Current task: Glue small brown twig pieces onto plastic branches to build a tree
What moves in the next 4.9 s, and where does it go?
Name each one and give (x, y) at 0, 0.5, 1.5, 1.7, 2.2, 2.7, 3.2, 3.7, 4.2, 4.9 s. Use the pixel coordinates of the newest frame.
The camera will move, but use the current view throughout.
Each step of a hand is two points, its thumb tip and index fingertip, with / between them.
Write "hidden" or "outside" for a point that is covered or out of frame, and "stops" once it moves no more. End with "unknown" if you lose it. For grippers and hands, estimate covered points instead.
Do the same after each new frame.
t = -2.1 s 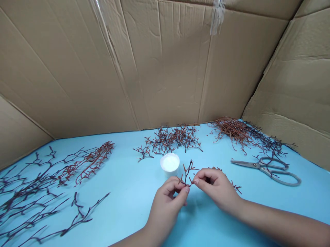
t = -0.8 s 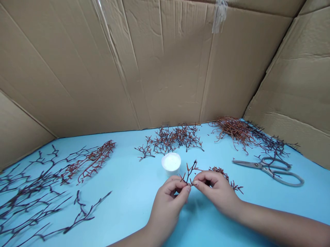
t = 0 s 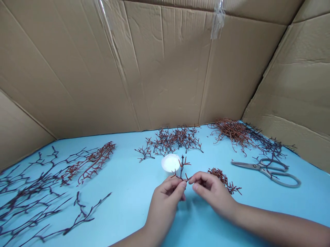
plastic branch with brown twig tips: (181, 172) (169, 154) hidden hidden hidden hidden hidden hidden hidden hidden
dark forked plastic branch: (95, 208) (95, 208) (86, 216) (91, 209) (117, 183) (148, 159) (162, 152) (168, 156) (167, 162) (168, 153)
left hand: (186, 183)/(187, 195) (168, 161)/(171, 160) (52, 133)/(66, 145) (77, 142)/(87, 152) (123, 166)/(133, 163) (146, 154)/(143, 149) (148, 147)/(151, 152) (157, 162)/(158, 171) (160, 168)/(153, 178) (153, 151)/(155, 158)
right hand: (192, 185)/(190, 186) (168, 161)/(171, 169) (99, 207)/(98, 206) (110, 198)/(104, 203) (139, 167)/(135, 171) (155, 171)/(152, 153) (176, 154)/(169, 154) (180, 151)/(177, 153) (176, 159)/(173, 162) (181, 149)/(180, 156)

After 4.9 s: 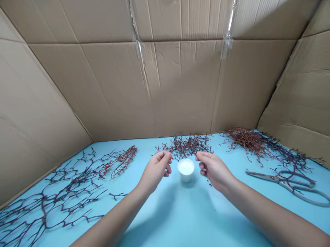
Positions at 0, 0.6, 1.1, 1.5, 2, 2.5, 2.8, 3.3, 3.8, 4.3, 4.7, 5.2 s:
dark forked plastic branch: (185, 156) (196, 186) (206, 198) (206, 200) (204, 204) (204, 205) (205, 205) (205, 206) (205, 206) (206, 202) (197, 183) (189, 168)
small brown twig piece: hidden hidden hidden hidden hidden (210, 189) (208, 191) (208, 192) (208, 194) (208, 188) (197, 175) (188, 164)
left hand: (172, 154)/(174, 160) (197, 182)/(195, 179) (206, 188)/(205, 193) (208, 191)/(207, 199) (205, 193)/(205, 202) (206, 194)/(206, 204) (207, 195)/(206, 205) (206, 196)/(206, 207) (207, 197)/(207, 208) (205, 192)/(206, 201) (197, 180)/(199, 179) (181, 162)/(181, 160)
right hand: (196, 153)/(195, 160) (206, 184)/(202, 194) (226, 189)/(220, 189) (225, 177)/(225, 181) (222, 175)/(219, 179) (211, 187)/(210, 191) (211, 191)/(210, 195) (212, 191)/(210, 195) (212, 193)/(209, 198) (215, 191)/(211, 184) (205, 193)/(198, 187) (204, 177)/(196, 176)

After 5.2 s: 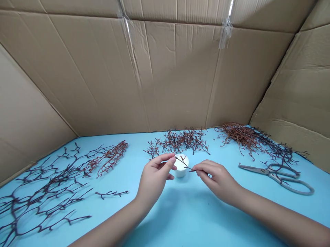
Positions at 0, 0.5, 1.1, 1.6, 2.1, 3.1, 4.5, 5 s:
dark forked plastic branch: (184, 164) (178, 158) (173, 160) (174, 161) (178, 155) (187, 176) (192, 187) (193, 188)
small brown twig piece: (183, 159) hidden hidden hidden hidden (186, 172) (197, 174) (197, 175)
left hand: (174, 158)/(175, 156) (168, 156)/(161, 147) (166, 158)/(160, 151) (166, 155)/(160, 151) (167, 156)/(166, 155) (188, 175)/(189, 178) (196, 181)/(195, 190) (195, 182)/(195, 190)
right hand: (199, 172)/(190, 172) (190, 160)/(184, 160) (184, 157)/(178, 160) (185, 158)/(177, 163) (189, 152)/(188, 155) (205, 171)/(203, 172) (205, 175)/(201, 177) (217, 176)/(218, 183)

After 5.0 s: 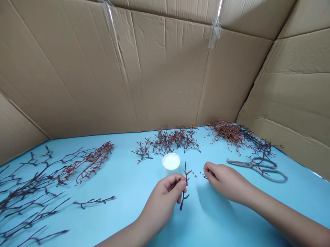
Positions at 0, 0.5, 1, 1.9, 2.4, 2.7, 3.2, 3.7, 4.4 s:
dark forked plastic branch: (185, 186) (186, 189) (186, 188) (185, 189) (185, 189) (185, 189) (185, 189) (185, 189) (178, 165)
small brown twig piece: hidden (203, 178) (194, 180) (192, 181) (191, 179) (190, 178) (190, 178) (189, 181) hidden
left hand: (187, 180)/(186, 189) (189, 183)/(188, 191) (190, 182)/(187, 192) (189, 182)/(187, 193) (191, 183)/(188, 194) (190, 182)/(190, 195) (189, 182)/(188, 196) (190, 182)/(191, 197) (172, 167)/(167, 159)
right hand: (207, 172)/(209, 179) (205, 174)/(203, 179) (196, 176)/(192, 179) (195, 180)/(192, 183) (194, 177)/(192, 182) (192, 176)/(192, 182) (188, 174)/(190, 180) (187, 174)/(189, 181) (183, 172)/(181, 172)

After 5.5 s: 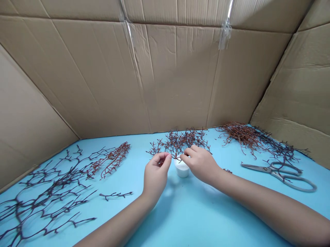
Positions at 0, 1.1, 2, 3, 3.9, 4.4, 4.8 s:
dark forked plastic branch: (177, 157) (193, 164) (192, 175) (213, 180) (214, 185) (214, 186) (217, 189)
small brown twig piece: hidden hidden hidden (251, 188) (222, 190) (222, 191) (224, 193)
left hand: (171, 155)/(171, 157) (187, 167)/(193, 168) (200, 182)/(199, 185) (216, 188)/(216, 195) (212, 191)/(214, 195) (212, 192)/(214, 196) (214, 194)/(217, 199)
right hand: (186, 159)/(184, 162) (195, 161)/(196, 165) (226, 166)/(222, 163) (255, 185)/(254, 191) (224, 185)/(226, 191) (225, 186)/(226, 192) (227, 188)/(227, 193)

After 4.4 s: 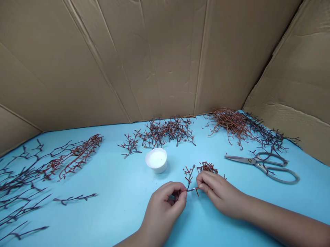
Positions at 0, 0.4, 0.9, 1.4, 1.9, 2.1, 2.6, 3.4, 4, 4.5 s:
dark forked plastic branch: (189, 185) (191, 188) (194, 193) (195, 194) (192, 189) (190, 189) (193, 193) (186, 183) stops
small brown twig piece: (197, 191) (199, 193) (202, 200) (202, 202) (200, 198) (199, 197) (199, 202) (194, 196) (195, 187) (193, 186)
left hand: (184, 193)/(187, 198) (186, 195)/(189, 200) (188, 200)/(193, 206) (188, 201)/(193, 207) (190, 197)/(191, 197) (191, 195)/(191, 195) (189, 201)/(191, 207) (185, 190)/(184, 198) (187, 190)/(188, 195) (187, 190)/(187, 195)
right hand: (201, 185)/(201, 191) (203, 187)/(202, 193) (204, 192)/(204, 199) (204, 194)/(205, 201) (203, 191)/(204, 198) (202, 191)/(203, 198) (202, 196)/(201, 201) (202, 192)/(198, 191) (198, 186)/(195, 192) (197, 185)/(195, 188)

